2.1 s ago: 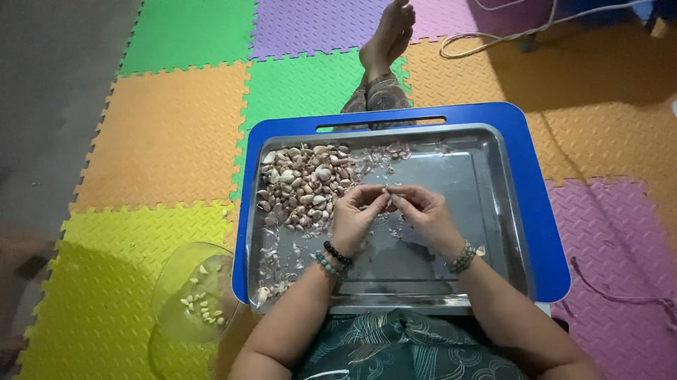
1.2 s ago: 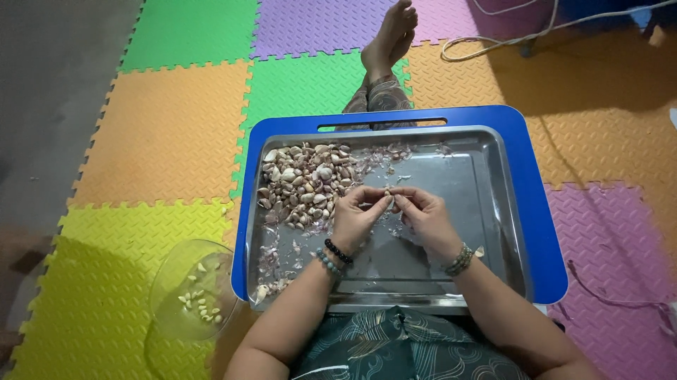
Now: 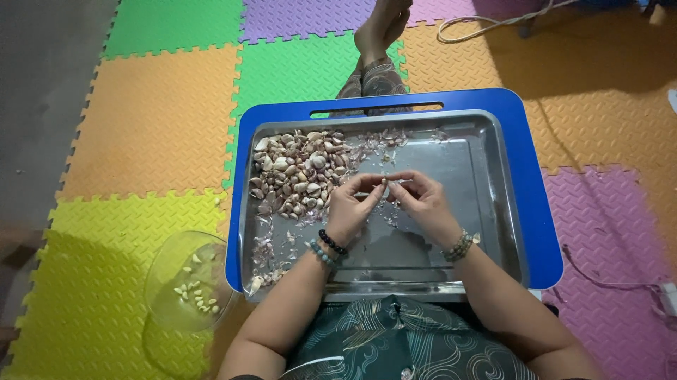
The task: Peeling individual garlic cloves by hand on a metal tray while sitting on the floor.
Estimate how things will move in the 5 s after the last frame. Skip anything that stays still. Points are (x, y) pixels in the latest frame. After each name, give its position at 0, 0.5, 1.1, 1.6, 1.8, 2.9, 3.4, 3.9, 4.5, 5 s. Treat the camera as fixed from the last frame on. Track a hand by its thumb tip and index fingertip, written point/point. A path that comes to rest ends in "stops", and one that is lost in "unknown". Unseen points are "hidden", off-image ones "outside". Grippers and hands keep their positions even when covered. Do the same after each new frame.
right hand: (393, 184)/(388, 177) (393, 189)/(389, 183) (397, 184)/(390, 175) (395, 186)/(390, 180) (399, 184)/(393, 179) (396, 184)/(391, 182) (406, 176)/(400, 173) (394, 188)/(388, 179) stops

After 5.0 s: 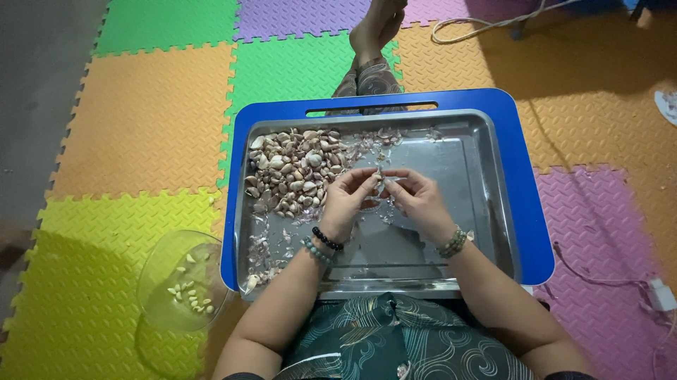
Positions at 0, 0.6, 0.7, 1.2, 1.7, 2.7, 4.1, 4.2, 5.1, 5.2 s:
garlic clove: (378, 176) (374, 173) (376, 173) (378, 176) (380, 175) (379, 175) (379, 176) (377, 176) (295, 178) (227, 187)
left hand: (376, 178)/(374, 170) (369, 172)/(370, 167) (371, 172)/(373, 170) (379, 179)/(377, 178) (380, 180)/(376, 177) (373, 174)/(375, 172) (377, 178)/(373, 173) (374, 177)/(374, 172) (295, 184)/(293, 166) (224, 200)/(222, 185)
right hand: (389, 182)/(384, 175) (389, 183)/(383, 171) (385, 184)/(380, 174) (389, 181)/(382, 176) (391, 177)/(385, 173) (392, 177)/(385, 171) (391, 174)/(386, 169) (391, 175)/(386, 169) (383, 200)/(379, 186) (384, 200)/(379, 186)

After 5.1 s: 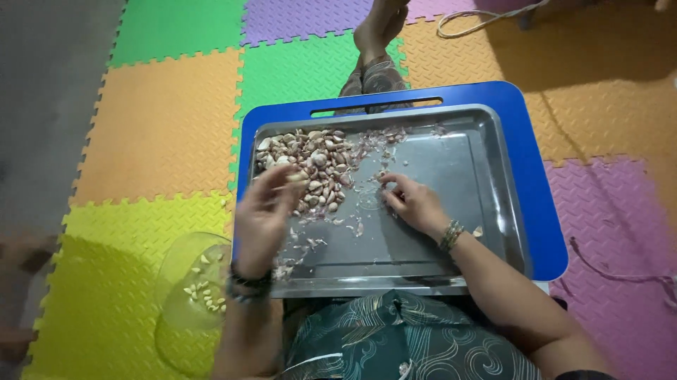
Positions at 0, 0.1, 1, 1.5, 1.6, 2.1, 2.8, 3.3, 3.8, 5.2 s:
garlic clove: (295, 176) (231, 188) hidden hidden hidden hidden hidden hidden hidden hidden
garlic clove: hidden hidden hidden (347, 182) (363, 176) (382, 173) stops
left hand: (295, 182)/(293, 164) (228, 201)/(226, 186) (334, 194)/(334, 193) (341, 193)/(337, 189) (362, 183)/(359, 177) (382, 177)/(376, 171) (382, 179)/(377, 176) (383, 178)/(378, 174) (373, 171)/(377, 169) (384, 182)/(382, 176)
right hand: (388, 194)/(384, 180) (389, 194)/(384, 180) (392, 191)/(389, 181) (392, 190)/(387, 180) (393, 184)/(389, 179) (392, 177)/(384, 169) (393, 183)/(384, 173) (393, 175)/(384, 170) (393, 175)/(382, 169) (397, 182)/(390, 173)

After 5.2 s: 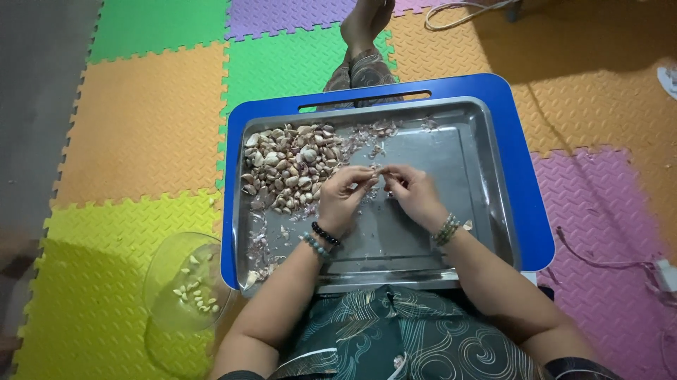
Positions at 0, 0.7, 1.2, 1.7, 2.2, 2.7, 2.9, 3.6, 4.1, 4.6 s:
small dark-handled knife: hidden hidden hidden hidden (388, 190) (381, 176) (385, 177) (387, 177) (389, 177) (395, 170)

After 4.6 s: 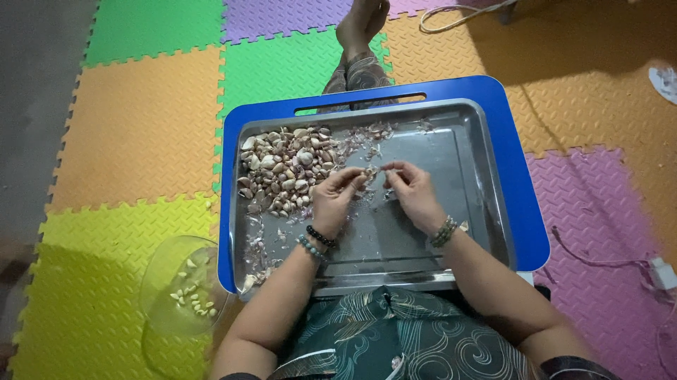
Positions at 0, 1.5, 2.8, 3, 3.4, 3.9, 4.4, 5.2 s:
garlic clove: (367, 173) (370, 173) (370, 178) (371, 179) (370, 178) (375, 180) (376, 183) (369, 175)
left hand: (363, 176)/(362, 169) (371, 179)/(367, 173) (370, 184)/(369, 176) (368, 187)/(368, 180) (367, 187)/(368, 181) (368, 188)/(369, 180) (369, 190)/(371, 185) (367, 177)/(367, 169)
right hand: (389, 174)/(381, 169) (378, 177)/(371, 173) (379, 184)/(372, 177) (381, 186)/(374, 179) (380, 183)/(374, 179) (388, 182)/(381, 179) (385, 188)/(378, 182) (384, 197)/(376, 187)

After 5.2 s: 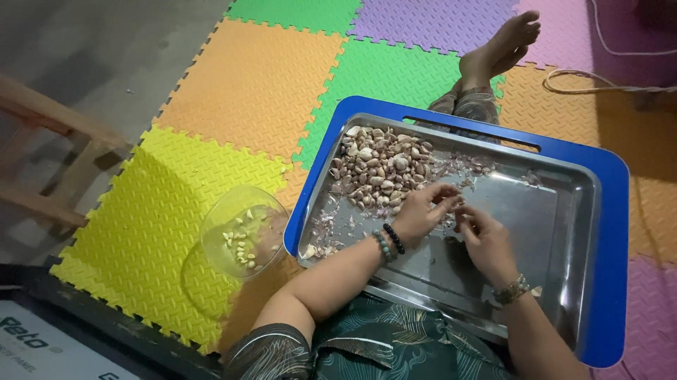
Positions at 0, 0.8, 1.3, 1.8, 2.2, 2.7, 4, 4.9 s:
right hand: (464, 224)/(458, 210) (471, 210)/(466, 203) (470, 211)/(468, 202) (468, 211)/(462, 200) stops

